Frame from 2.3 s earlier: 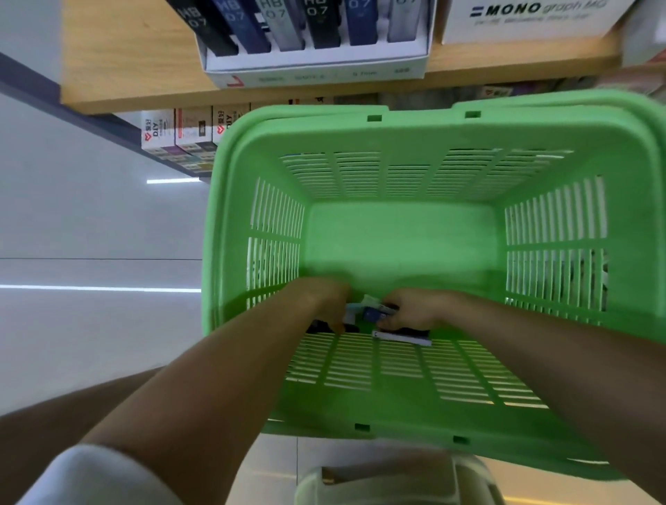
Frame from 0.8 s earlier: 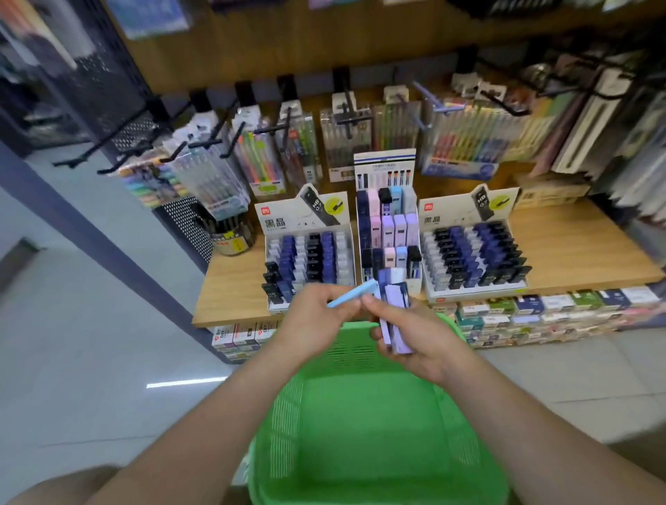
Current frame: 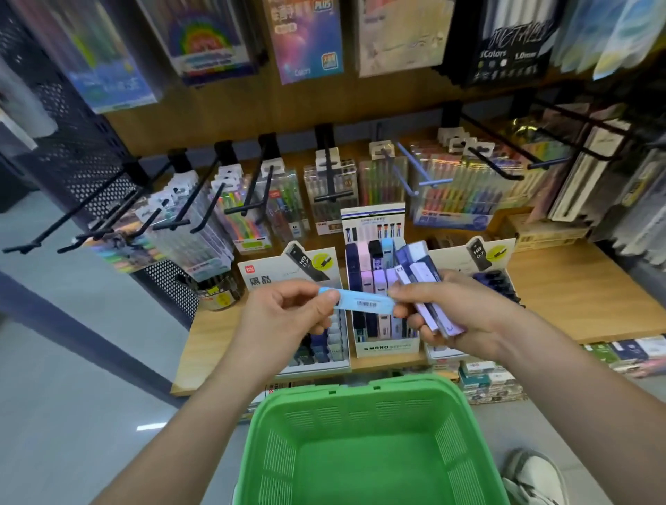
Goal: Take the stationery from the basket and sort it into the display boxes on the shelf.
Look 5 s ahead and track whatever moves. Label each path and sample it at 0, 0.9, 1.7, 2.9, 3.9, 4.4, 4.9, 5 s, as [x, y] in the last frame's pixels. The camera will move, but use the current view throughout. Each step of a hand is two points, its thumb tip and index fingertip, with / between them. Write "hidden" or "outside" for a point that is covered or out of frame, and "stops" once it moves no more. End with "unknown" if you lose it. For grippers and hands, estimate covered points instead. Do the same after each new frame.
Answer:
light blue lead case: [359, 302] [388, 245] [390, 248] stops
lilac lead case: [435, 297] [473, 249] [465, 253] [368, 266] [383, 284] [392, 284] stops
dark blue lead case: [406, 263] [488, 231] [485, 229] [462, 250] [471, 236] stops
lilac lead case: hidden [501, 262] [494, 264] [475, 273] [491, 261] stops
black striped lead case: hidden [515, 237] [512, 239] [487, 251] [502, 253] [505, 247] stops
clear HB 0.7 lead case: [420, 256] [513, 218] [509, 222] [479, 234] [505, 225] stops
left hand: [334, 298]/[337, 297] [387, 242]/[384, 236] [392, 244]/[387, 239] [345, 261]/[355, 244] [373, 286]/[383, 278] [386, 282]/[380, 269] [397, 277]/[377, 280] [400, 276]/[381, 279]
right hand: [386, 295]/[388, 298] [460, 236]/[453, 243] [455, 241]/[450, 243] [433, 245]/[442, 254] [460, 235]/[454, 237] stops

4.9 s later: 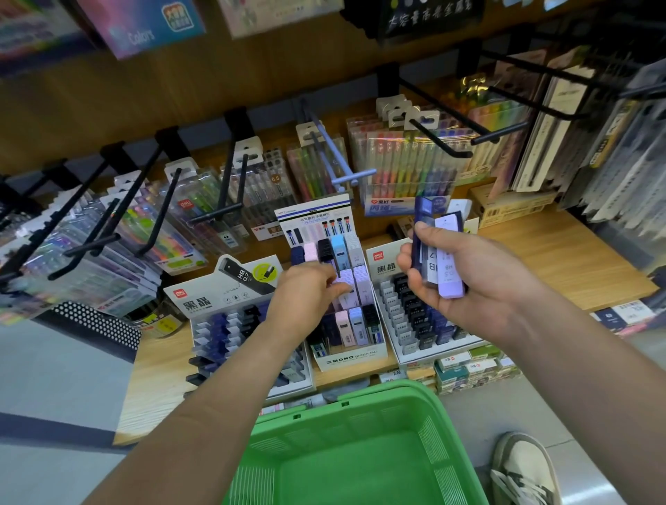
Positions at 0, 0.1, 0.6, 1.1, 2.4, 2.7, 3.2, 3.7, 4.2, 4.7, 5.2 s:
dark blue lead case: [421, 229] [420, 228] [421, 230] [399, 235] [192, 352] [175, 364] [174, 371] [193, 370] [205, 379] hidden hidden
translucent grey lead case: [430, 262] [428, 264] [430, 265] [427, 271] [335, 295] [301, 321] [289, 334] [287, 341] [287, 342] [275, 350] [259, 349]
lilac lead case: [448, 257] [447, 258] [448, 259] [443, 265] [366, 312] [320, 320] [310, 338] [306, 340] [306, 341] [300, 354] [303, 359]
black striped lead case: [459, 239] [458, 239] [458, 240] [450, 248] [358, 278] [314, 292] [297, 306] [290, 310] [288, 310] [274, 324] [261, 326]
clear HB 0.7 lead case: [459, 210] [458, 210] [458, 211] [450, 217] [356, 260] [330, 273] [291, 292] [289, 298] [287, 298] [281, 310] [271, 311]
left hand: [350, 281]/[328, 288] [353, 280]/[333, 285] [352, 284]/[335, 293] [322, 280]/[326, 275] [186, 338]/[194, 335] [151, 353]/[161, 348] [154, 359]/[163, 357] [181, 366]/[190, 362] [201, 368]/[207, 358] [203, 366]/[213, 369] [231, 346]/[229, 337]
right hand: [409, 229]/[406, 234] [407, 229]/[403, 232] [408, 231]/[404, 234] [401, 237]/[397, 233] [325, 303]/[319, 294] [279, 308]/[281, 308] [272, 336]/[268, 325] [265, 334]/[270, 328] [264, 337]/[269, 334] [260, 363]/[259, 345] [247, 338]/[250, 342]

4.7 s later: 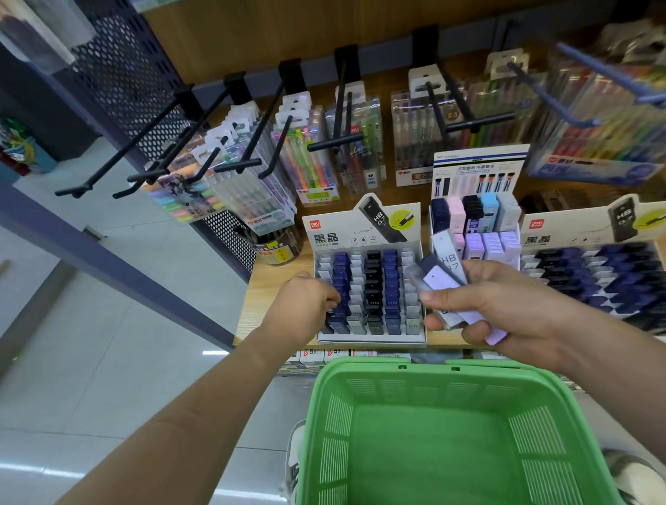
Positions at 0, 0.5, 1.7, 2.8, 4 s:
translucent grey lead case: [434, 295] [431, 288] [611, 269] [615, 286] hidden
lilac lead case: [464, 305] [483, 309] outside outside [653, 311]
black striped lead case: [437, 269] [436, 266] outside outside outside
clear HB 0.7 lead case: [448, 256] [451, 253] outside outside outside
left hand: [330, 297]/[336, 302] [400, 279]/[402, 270] [583, 244]/[582, 237] [620, 280]/[615, 286] [650, 271]/outside
right hand: [419, 303]/[412, 287] [430, 274]/[412, 280] outside outside [662, 288]/[643, 286]

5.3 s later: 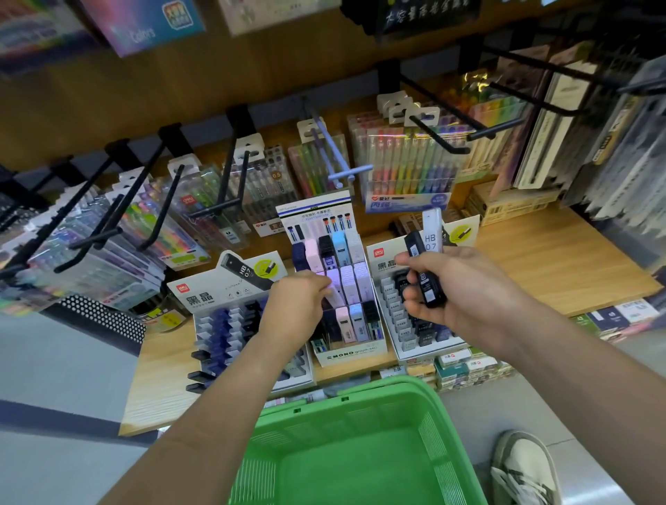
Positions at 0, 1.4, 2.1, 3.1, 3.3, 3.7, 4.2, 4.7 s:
black striped lead case: [426, 271] [336, 311] [280, 306] [365, 324] [371, 324] [373, 320] stops
clear HB 0.7 lead case: [433, 237] [361, 264] [362, 246] [383, 250] [383, 254] [384, 265] [372, 296] [312, 307]
left hand: [324, 286]/[325, 286] [327, 328]/[331, 333] [265, 299]/[269, 287] [358, 318]/[363, 305] [367, 320]/[371, 305] [360, 318]/[375, 307] [355, 312]/[362, 289] [295, 293]/[304, 279]
right hand: [400, 258]/[395, 258] [326, 291]/[331, 286] [357, 265]/[349, 262] [390, 260]/[385, 261] [390, 264]/[390, 260] [390, 270]/[395, 268] [378, 275]/[384, 274] [401, 287]/[395, 300]

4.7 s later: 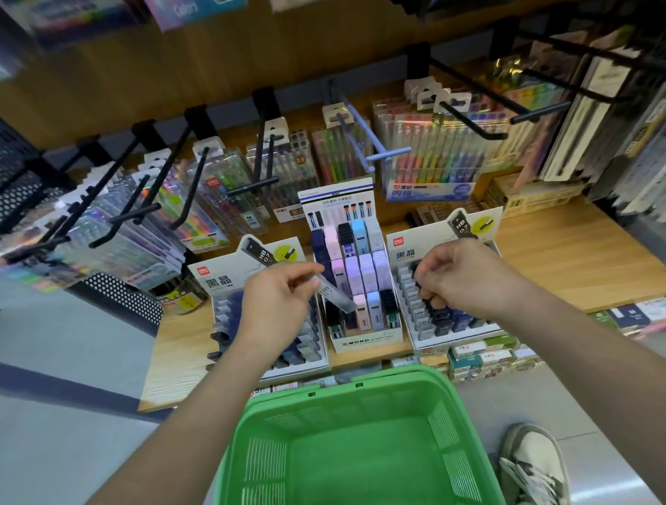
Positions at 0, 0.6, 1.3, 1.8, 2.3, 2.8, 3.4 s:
clear HB 0.7 lead case: [333, 293] [335, 295] [246, 293] [205, 338] [216, 349] stops
left hand: [316, 278]/[325, 265] [319, 283]/[327, 275] [223, 272]/[234, 268] [189, 332]/[195, 326] [210, 346]/[216, 337] [209, 344]/[217, 337] [206, 337]/[219, 327]
right hand: [424, 275]/[417, 288] [403, 328]/[393, 296] [344, 301]/[342, 298] [278, 328]/[269, 308] [283, 329]/[274, 312] [289, 327]/[282, 305] [302, 324]/[289, 304]

